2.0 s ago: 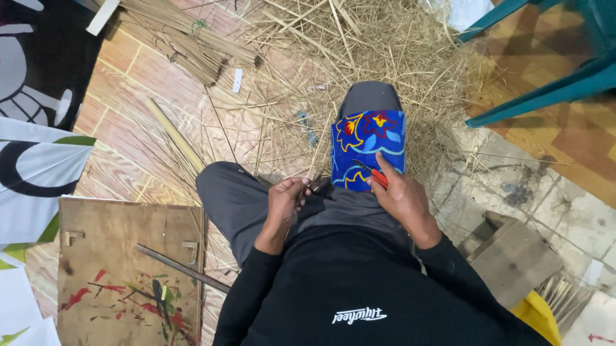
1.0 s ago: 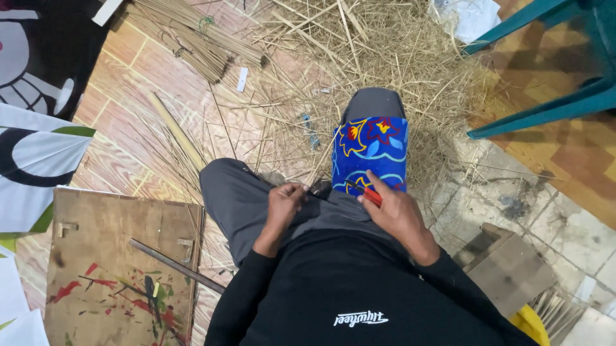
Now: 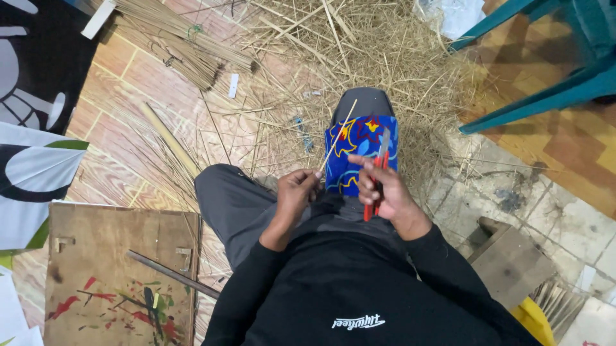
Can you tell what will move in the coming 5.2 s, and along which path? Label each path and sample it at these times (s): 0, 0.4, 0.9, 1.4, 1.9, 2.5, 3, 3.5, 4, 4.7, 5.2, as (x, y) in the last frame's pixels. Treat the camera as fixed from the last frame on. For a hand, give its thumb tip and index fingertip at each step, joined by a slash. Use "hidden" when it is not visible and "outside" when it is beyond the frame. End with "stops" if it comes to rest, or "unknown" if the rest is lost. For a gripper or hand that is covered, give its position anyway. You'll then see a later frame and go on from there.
thin bamboo strip: (329, 154) (337, 156) (348, 158) (353, 159) (367, 130) (364, 149) (375, 135) (357, 144) (311, 161) (339, 155) (347, 152)
red utility knife: (377, 173) (367, 175) (372, 165) (395, 133) (381, 142) (409, 125) (394, 142) (405, 133) (384, 123) (364, 143) (368, 153)
left hand: (319, 173)/(320, 175) (323, 176)/(324, 179) (332, 178)/(333, 180) (335, 179)/(336, 182) (350, 153)/(351, 154) (349, 167)/(350, 168) (357, 159)/(358, 164) (346, 161)/(349, 169) (311, 162)/(314, 164) (342, 146)/(344, 154) (351, 149)/(353, 152)
right hand: (365, 164)/(349, 158) (349, 174)/(345, 167) (353, 161)/(351, 155) (378, 126)/(374, 126) (361, 138)/(360, 138) (392, 117)/(388, 118) (371, 139)/(375, 140) (387, 130)/(389, 131) (374, 134)/(381, 112) (366, 147)/(362, 132) (365, 163)/(362, 147)

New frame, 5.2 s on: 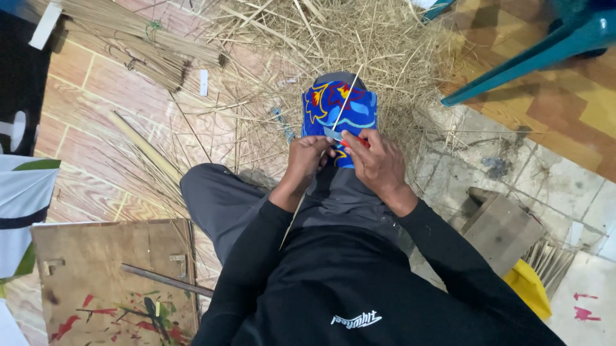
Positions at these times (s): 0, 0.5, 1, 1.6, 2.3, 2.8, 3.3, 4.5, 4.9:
thin bamboo strip: (329, 141) (319, 148) (329, 137) (308, 182) (340, 129) (324, 155) (309, 185) (321, 161) (299, 190)
red utility knife: (350, 141) (361, 132) (351, 137) (351, 133) (355, 132) (353, 133) (358, 128) (356, 129) (355, 132)
left hand: (332, 138)/(335, 141) (324, 142)/(327, 146) (329, 138)/(331, 141) (300, 197)/(304, 200) (338, 133)/(341, 139) (320, 160)/(324, 167) (302, 197)/(306, 200) (320, 163)/(323, 171) (296, 196)/(299, 199)
right hand: (348, 151)/(343, 135) (360, 139)/(358, 122) (349, 146)/(343, 130) (352, 143)/(348, 127) (356, 143)/(348, 127) (353, 143)/(345, 127) (357, 139)/(351, 123) stops

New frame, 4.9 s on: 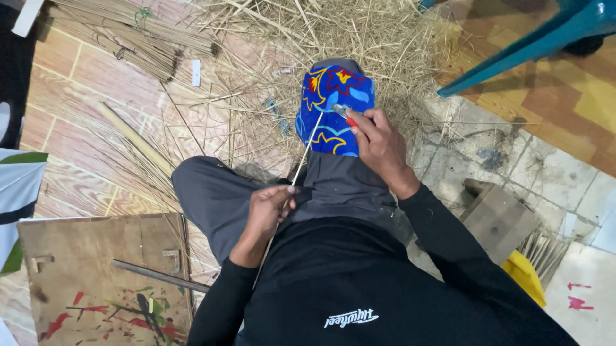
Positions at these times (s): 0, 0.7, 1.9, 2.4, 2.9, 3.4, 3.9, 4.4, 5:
thin bamboo strip: (295, 181) (328, 135) (337, 118) (346, 122) (336, 127) (337, 124) (322, 152) (305, 172) (329, 138)
red utility knife: (351, 120) (352, 121) (379, 127) (363, 126) (368, 116) (352, 127) stops
left hand: (292, 186)/(295, 190) (328, 138)/(329, 142) (327, 150)/(325, 149) (333, 151)/(331, 148) (331, 136)/(334, 144) (333, 132)/(337, 140) (316, 161)/(319, 166) (298, 183)/(301, 191) (332, 137)/(332, 148)
right hand: (353, 130)/(346, 113) (353, 132)/(345, 115) (362, 123)/(355, 118) (345, 126)/(339, 125) (354, 117)/(355, 111) (353, 136)/(345, 122) (351, 137)/(344, 121) (352, 133)/(348, 117) (355, 132)/(348, 117)

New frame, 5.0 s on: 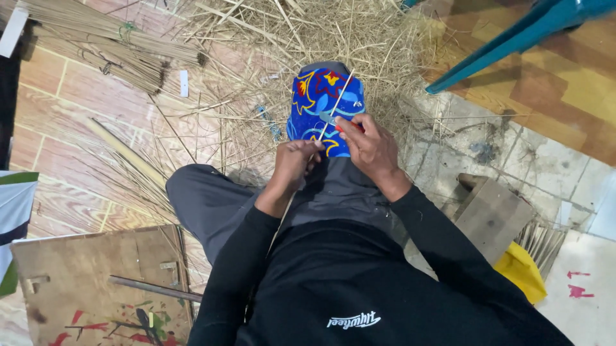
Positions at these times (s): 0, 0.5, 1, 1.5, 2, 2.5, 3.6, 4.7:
thin bamboo strip: (318, 142) (300, 180) (317, 133) (309, 152) (287, 174) (334, 119) (338, 136) (339, 139)
red utility knife: (342, 126) (343, 123) (339, 125) (339, 122) (344, 115) (371, 126) (378, 102) (376, 113)
left hand: (320, 141)/(322, 152) (297, 185)/(300, 191) (323, 122)/(325, 130) (308, 152)/(310, 166) (288, 172)/(291, 176) (323, 138)/(327, 143) (320, 169)/(320, 169) (324, 166)/(322, 163)
right hand: (343, 135)/(335, 121) (342, 134)/(337, 119) (340, 132)/(331, 118) (339, 132)/(331, 117) (346, 123)/(342, 107) (356, 122)/(352, 112) (366, 94)/(360, 97) (362, 103)/(355, 104)

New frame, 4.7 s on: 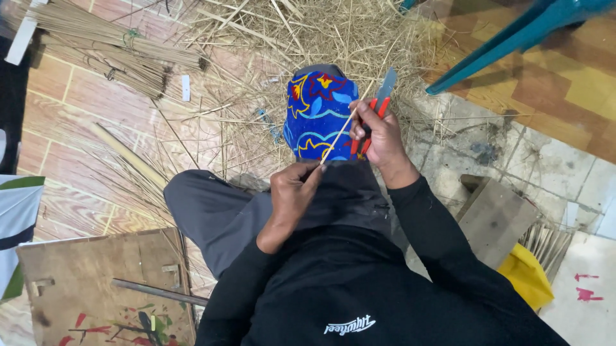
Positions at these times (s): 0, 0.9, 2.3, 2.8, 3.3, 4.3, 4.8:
thin bamboo strip: (337, 139) (317, 144) (298, 152) (325, 124) (302, 158) (310, 124) (314, 132)
red utility knife: (374, 113) (339, 130) (352, 129) (341, 132) (331, 126) stops
left hand: (322, 167)/(320, 164) (314, 153)/(315, 159) (297, 159)/(298, 163) (324, 129)/(323, 135) (298, 168)/(300, 171) (308, 129)/(309, 133) (313, 139)/(313, 143)
right hand: (359, 104)/(353, 105) (338, 139)/(338, 124) (352, 134)/(350, 120) (341, 139)/(337, 123) (331, 135)/(328, 120) (325, 129)/(320, 112) (329, 133)/(325, 117)

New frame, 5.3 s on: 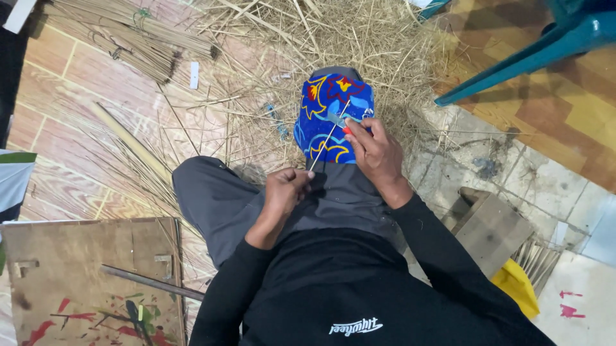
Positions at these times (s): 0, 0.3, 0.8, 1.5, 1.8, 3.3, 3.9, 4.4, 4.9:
thin bamboo strip: (314, 164) (302, 182) (332, 134) (327, 146) (319, 163) (312, 165) (311, 172) (296, 188) (319, 158)
red utility knife: (348, 129) (351, 128) (371, 137) (351, 137) stops
left hand: (310, 173)/(310, 176) (296, 197)/(297, 198) (327, 150)/(326, 151) (323, 154)/(323, 158) (315, 172)/(314, 175) (316, 156)/(319, 164) (312, 169)/(314, 174) (299, 176)/(305, 182) (326, 144)/(329, 152)
right hand: (347, 138)/(346, 122) (349, 136)/(348, 120) (370, 141)/(372, 124) (351, 143)/(349, 128) stops

